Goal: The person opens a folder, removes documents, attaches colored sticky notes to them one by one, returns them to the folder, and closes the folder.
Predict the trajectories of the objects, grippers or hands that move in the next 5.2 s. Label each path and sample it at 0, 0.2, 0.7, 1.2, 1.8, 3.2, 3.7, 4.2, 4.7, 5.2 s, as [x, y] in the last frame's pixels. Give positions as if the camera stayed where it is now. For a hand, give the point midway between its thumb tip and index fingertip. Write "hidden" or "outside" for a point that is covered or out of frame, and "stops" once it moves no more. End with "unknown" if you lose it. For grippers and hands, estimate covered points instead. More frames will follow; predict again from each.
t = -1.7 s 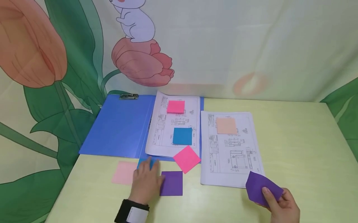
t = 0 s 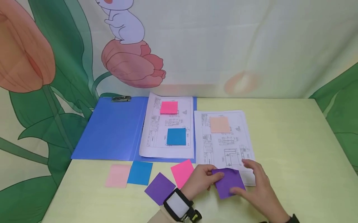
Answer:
purple sticky note pad: [160, 189] [160, 189] [160, 189] [160, 189] [160, 189] [160, 189] [160, 189] [158, 191] [157, 192] [192, 195]
technical drawing sheet: [224, 147] [224, 147] [224, 147] [224, 147] [224, 147] [215, 128] [170, 126] stops
purple sticky note: [229, 183] [233, 172] [237, 159] [237, 158] [237, 159] [224, 141] [175, 137] stops
left hand: [216, 168] [218, 162] [214, 162] [216, 163] [215, 163] [183, 138] [144, 137] unknown
right hand: [222, 169] [229, 156] [231, 148] [230, 148] [230, 148] [231, 154] [231, 171] [231, 171] [232, 172] [189, 200]

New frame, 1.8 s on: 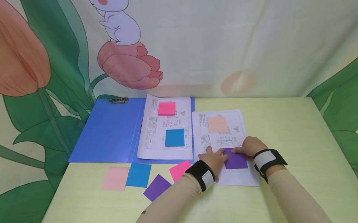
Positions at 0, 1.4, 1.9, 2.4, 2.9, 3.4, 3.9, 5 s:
purple sticky note pad: [158, 188] [158, 188] [158, 188] [156, 192] [155, 196] [190, 199] [200, 208] [153, 175]
technical drawing sheet: [223, 146] [213, 128] [168, 128] [165, 127] stops
purple sticky note: [235, 159] [222, 141] [173, 138] stops
purple sticky note: hidden hidden hidden hidden hidden hidden [211, 200] [213, 175]
left hand: [213, 164] [181, 139] [142, 139] unknown
right hand: [228, 148] [230, 154] [229, 171] [230, 171] [230, 172] [188, 202] [210, 187] [206, 161]

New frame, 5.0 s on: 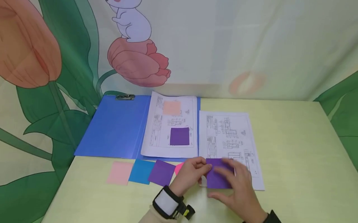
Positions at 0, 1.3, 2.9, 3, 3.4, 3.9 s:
purple sticky note: [219, 173] [225, 128] stops
left hand: [203, 160] [204, 137] [202, 136] [184, 141] [140, 165] unknown
right hand: [211, 160] [224, 126] [221, 127] [221, 127] [211, 128] [203, 180]

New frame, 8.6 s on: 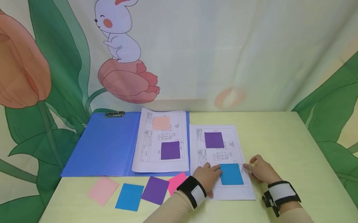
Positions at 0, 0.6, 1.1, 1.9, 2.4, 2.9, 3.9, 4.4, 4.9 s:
pale pink sticky note pad: [103, 191] [103, 191] [103, 191] [108, 186] [103, 192] [192, 195] [142, 188] [125, 185] [124, 187]
technical drawing sheet: [219, 161] [222, 151] [197, 145] [161, 137] stops
purple sticky note: [214, 140] [219, 129] [195, 126] [159, 121] stops
blue sticky note: [231, 174] [235, 165] [208, 159] [168, 149] stops
pale pink sticky note: hidden hidden hidden hidden hidden hidden hidden [257, 179] [207, 179]
left hand: [210, 176] [197, 163] unknown
right hand: [236, 159] [238, 172] [235, 170] [224, 196] [225, 192] [182, 195] unknown

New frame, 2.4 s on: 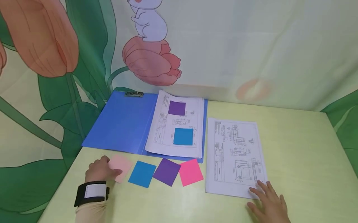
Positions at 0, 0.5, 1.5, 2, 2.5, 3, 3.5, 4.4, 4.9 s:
pale pink sticky note pad: [119, 168] [206, 185] [155, 170] [139, 165] stops
pale pink sticky note: hidden hidden hidden [278, 180] [222, 172] [236, 133] [232, 133] stops
left hand: [118, 160] [199, 167] unknown
right hand: [236, 186] [196, 184] unknown

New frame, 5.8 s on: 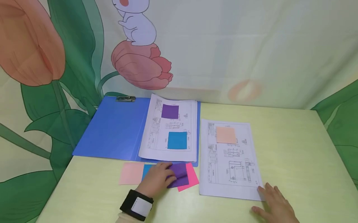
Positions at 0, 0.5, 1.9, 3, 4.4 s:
purple sticky note pad: [178, 175] [207, 195] [167, 163] stops
left hand: [172, 169] [196, 177] [208, 166] [219, 169] [220, 170]
right hand: [241, 187] [198, 176] [233, 169] [232, 171] [248, 170]

